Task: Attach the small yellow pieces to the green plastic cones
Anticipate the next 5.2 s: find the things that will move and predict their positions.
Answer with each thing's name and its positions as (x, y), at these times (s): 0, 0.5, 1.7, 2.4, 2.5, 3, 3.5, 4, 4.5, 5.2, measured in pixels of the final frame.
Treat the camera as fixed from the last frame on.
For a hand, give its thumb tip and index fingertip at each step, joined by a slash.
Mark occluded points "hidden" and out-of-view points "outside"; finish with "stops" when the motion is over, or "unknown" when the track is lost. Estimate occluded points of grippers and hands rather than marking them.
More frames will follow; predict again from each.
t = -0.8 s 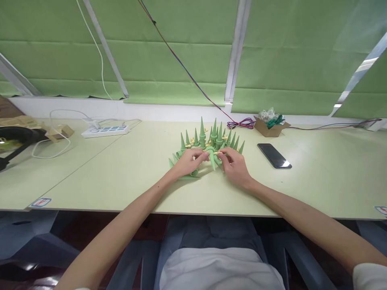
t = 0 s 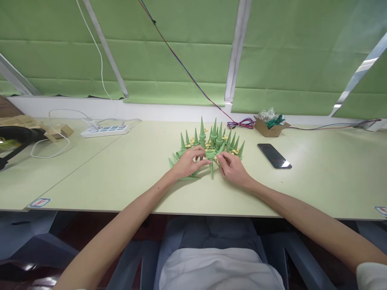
green plastic cone: (211, 164) (212, 155) (210, 154) (211, 152) (211, 153) (210, 159) (210, 161) (212, 165) (211, 154) (209, 159)
left hand: (212, 160)/(203, 164) (211, 156)/(206, 159) (212, 158)/(206, 165) (212, 156)/(209, 156) (210, 152)/(207, 154) (210, 151)/(203, 167) (212, 157)/(204, 166) (214, 161)/(204, 165) (212, 157)/(204, 157) (211, 152)/(199, 166)
right hand: (217, 155)/(222, 166) (218, 153)/(220, 161) (218, 156)/(218, 163) (217, 154)/(220, 164) (217, 154)/(219, 162) (218, 155)/(214, 157) (218, 155)/(215, 159) (219, 155)/(223, 165) (217, 155)/(217, 162) (217, 157)/(214, 162)

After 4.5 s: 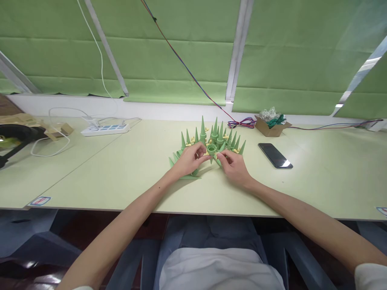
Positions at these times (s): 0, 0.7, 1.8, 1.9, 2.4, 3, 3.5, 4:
green plastic cone: (212, 154) (210, 159) (212, 152) (212, 152) (214, 160) (214, 166) (214, 161) (212, 161)
left hand: (213, 156)/(205, 157) (212, 151)/(199, 165) (211, 154)/(210, 155) (209, 150)/(208, 154) (213, 155)/(208, 166) (215, 162)/(205, 164) (216, 160)/(207, 161) (215, 155)/(214, 149)

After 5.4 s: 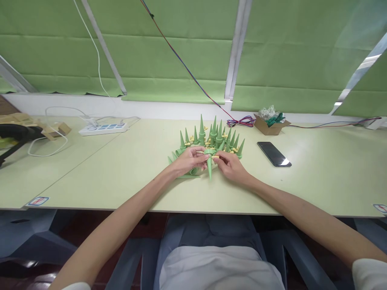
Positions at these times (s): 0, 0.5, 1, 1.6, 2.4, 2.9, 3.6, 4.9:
small yellow valve piece: (215, 157) (215, 158) (214, 157) (214, 157) (213, 159) (212, 160) (212, 160) (211, 165)
left hand: (213, 157)/(208, 156) (214, 160)/(211, 157) (214, 159)/(212, 157) (213, 154)/(213, 151) (214, 158)/(214, 153) (213, 158)/(214, 154) (211, 157)/(211, 154) (203, 152)/(206, 158)

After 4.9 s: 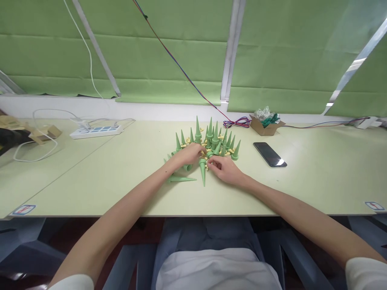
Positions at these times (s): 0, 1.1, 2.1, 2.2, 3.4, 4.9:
green plastic cone: (203, 170) (203, 170) (203, 170) (203, 170) (203, 165) (202, 160)
small yellow valve piece: (207, 167) (207, 167) (207, 167) (207, 167) (208, 160) (207, 155)
left hand: (199, 154)/(203, 160) (209, 151)/(211, 150) (213, 153)/(205, 161) (211, 151)/(203, 161) (209, 153)/(206, 155) (209, 148)/(208, 151)
right hand: (209, 165)/(209, 169) (209, 161)/(210, 166) (210, 158)/(210, 162) (210, 158)/(211, 162) (213, 153)/(213, 155) (215, 152)/(215, 155)

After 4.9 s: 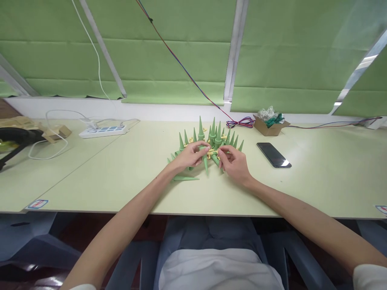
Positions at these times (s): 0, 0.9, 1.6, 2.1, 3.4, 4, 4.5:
small yellow screw piece: (216, 151) (215, 153) (215, 153) (214, 154) (213, 158) stops
left hand: (212, 148)/(211, 150) (214, 160)/(209, 153) (213, 157)/(211, 152) (215, 159)/(212, 153) (214, 162)/(214, 156) (216, 164)/(213, 158) (217, 164)/(213, 159)
right hand: (218, 151)/(218, 154) (218, 152)/(217, 155) (218, 152)/(217, 155) (215, 154)/(213, 156) (213, 156)/(215, 163) (213, 155)/(219, 167) (214, 154)/(220, 166)

